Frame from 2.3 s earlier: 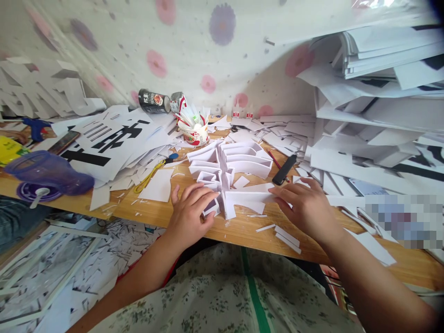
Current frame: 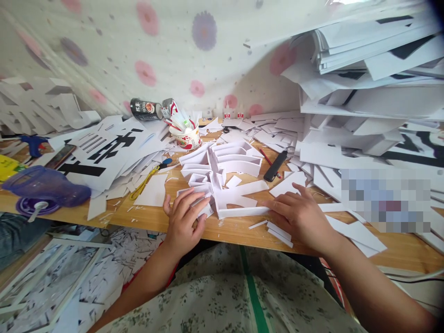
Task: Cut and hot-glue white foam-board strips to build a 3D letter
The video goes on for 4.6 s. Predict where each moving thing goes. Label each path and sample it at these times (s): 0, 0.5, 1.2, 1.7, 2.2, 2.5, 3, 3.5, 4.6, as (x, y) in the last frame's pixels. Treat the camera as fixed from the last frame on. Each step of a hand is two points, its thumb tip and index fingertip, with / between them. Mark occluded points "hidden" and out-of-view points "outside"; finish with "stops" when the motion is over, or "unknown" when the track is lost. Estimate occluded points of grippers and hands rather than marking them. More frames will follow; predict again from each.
long white foam-board strip: (279, 209) (261, 196) (257, 199) (233, 194) (225, 193) (224, 195) (224, 202) (231, 201) (242, 199)
left hand: (203, 213)/(210, 201) (202, 213)/(208, 200) (202, 213)/(206, 198) (197, 214)/(195, 203) (197, 216)/(195, 206) (200, 215)/(199, 204) stops
right hand: (271, 209)/(264, 206) (261, 193)/(257, 192) (260, 195)/(249, 183) (224, 196)/(226, 200) (216, 198)/(223, 204) (216, 198)/(225, 206) (225, 199)/(229, 209) (235, 197)/(243, 208) (250, 194)/(250, 202)

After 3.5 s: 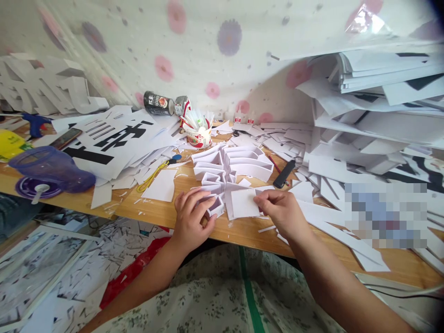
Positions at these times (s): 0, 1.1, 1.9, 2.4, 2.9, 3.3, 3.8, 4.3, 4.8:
long white foam-board strip: (248, 202) (264, 201) (276, 209) (245, 204) (232, 199) (229, 200) stops
left hand: (213, 211)/(216, 201) (214, 212)/(216, 201) (228, 229)/(236, 226) (212, 213)/(215, 202) (209, 215)/(217, 204) (211, 214)/(218, 201) (214, 212)/(219, 200) (213, 211)/(218, 198) (214, 210)/(222, 195)
right hand: (253, 198)/(259, 210) (275, 195)/(271, 204) (294, 206)/(287, 219) (254, 199)/(256, 206) (236, 197)/(237, 202) (229, 197)/(235, 209) (229, 197)/(232, 211) (227, 197)/(229, 208) (226, 197)/(228, 209)

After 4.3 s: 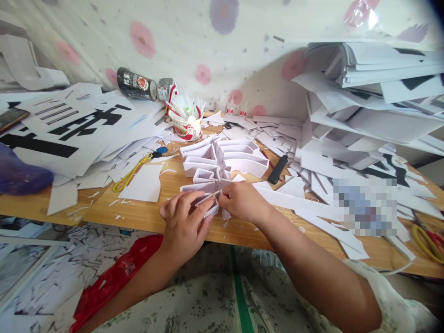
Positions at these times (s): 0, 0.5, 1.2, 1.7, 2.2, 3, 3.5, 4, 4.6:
long white foam-board strip: (224, 202) (224, 202) (236, 193) (268, 198) (287, 207) (283, 218) (282, 210) stops
left hand: (207, 212)/(213, 198) (207, 210)/(216, 194) (207, 212)/(216, 194) (213, 216)/(226, 204) (213, 216)/(226, 205) (209, 210)/(224, 200) (204, 211)/(220, 204) (206, 213)/(227, 207) (213, 213)/(230, 210)
right hand: (222, 196)/(224, 207) (221, 196)/(223, 208) (236, 185)/(238, 198) (258, 192)/(253, 185) (273, 203)/(262, 201) (282, 217)/(274, 213) (268, 208)/(259, 211) (266, 210)/(254, 211) (264, 211)/(256, 214)

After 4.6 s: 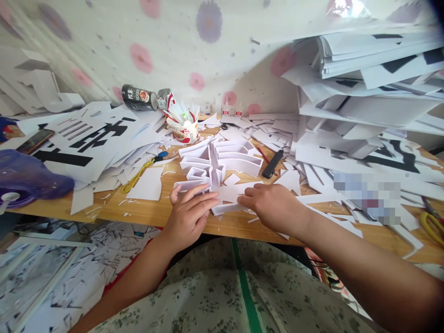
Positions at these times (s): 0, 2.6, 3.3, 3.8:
long white foam-board strip: (271, 203) (271, 140) stops
long white foam-board strip: (310, 196) (310, 196) (276, 195) (280, 195)
left hand: (206, 207)/(220, 204) (182, 202)/(186, 187) (204, 208)/(216, 202) (204, 208)/(216, 203)
right hand: (254, 204)/(247, 207) (324, 164)/(319, 163) (255, 198)/(246, 196) (253, 201)/(245, 200)

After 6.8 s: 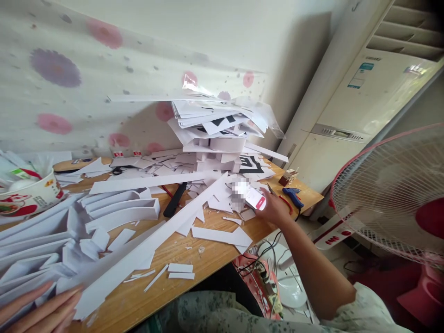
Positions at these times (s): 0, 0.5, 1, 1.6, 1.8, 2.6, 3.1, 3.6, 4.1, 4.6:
long white foam-board strip: hidden hidden (149, 249) (155, 244) (159, 242) (166, 236) (161, 237) (157, 234) (168, 237) (172, 261)
black utility knife: (175, 200) (175, 200) (172, 207) (189, 181) (170, 252) (149, 284) (141, 301) (134, 301) (142, 278) (149, 291)
right hand: (257, 209)/(260, 188) (244, 194)/(248, 184) (173, 202)/(172, 202) (165, 202)/(163, 189) (140, 280)/(141, 258) (94, 321)/(101, 315) outside/(92, 324) outside/(75, 329) (122, 275)/(103, 265) (111, 293)/(83, 291)

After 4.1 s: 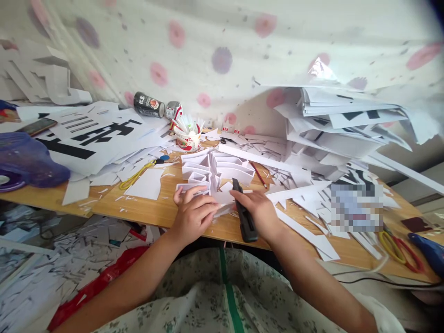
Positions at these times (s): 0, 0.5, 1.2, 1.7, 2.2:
long white foam-board strip: (276, 197) (297, 212) (271, 196) (271, 196) (257, 184)
black utility knife: (244, 213) (262, 219) (248, 238) (237, 233) (245, 276)
left hand: (214, 207)/(220, 210) (229, 214)/(224, 215) (218, 210)/(217, 224) (218, 211)/(214, 230) (212, 203)/(210, 219)
right hand: (237, 203)/(230, 191) (254, 207)/(242, 196) (263, 267)/(265, 226) (257, 262)/(247, 222) (265, 294)/(249, 256)

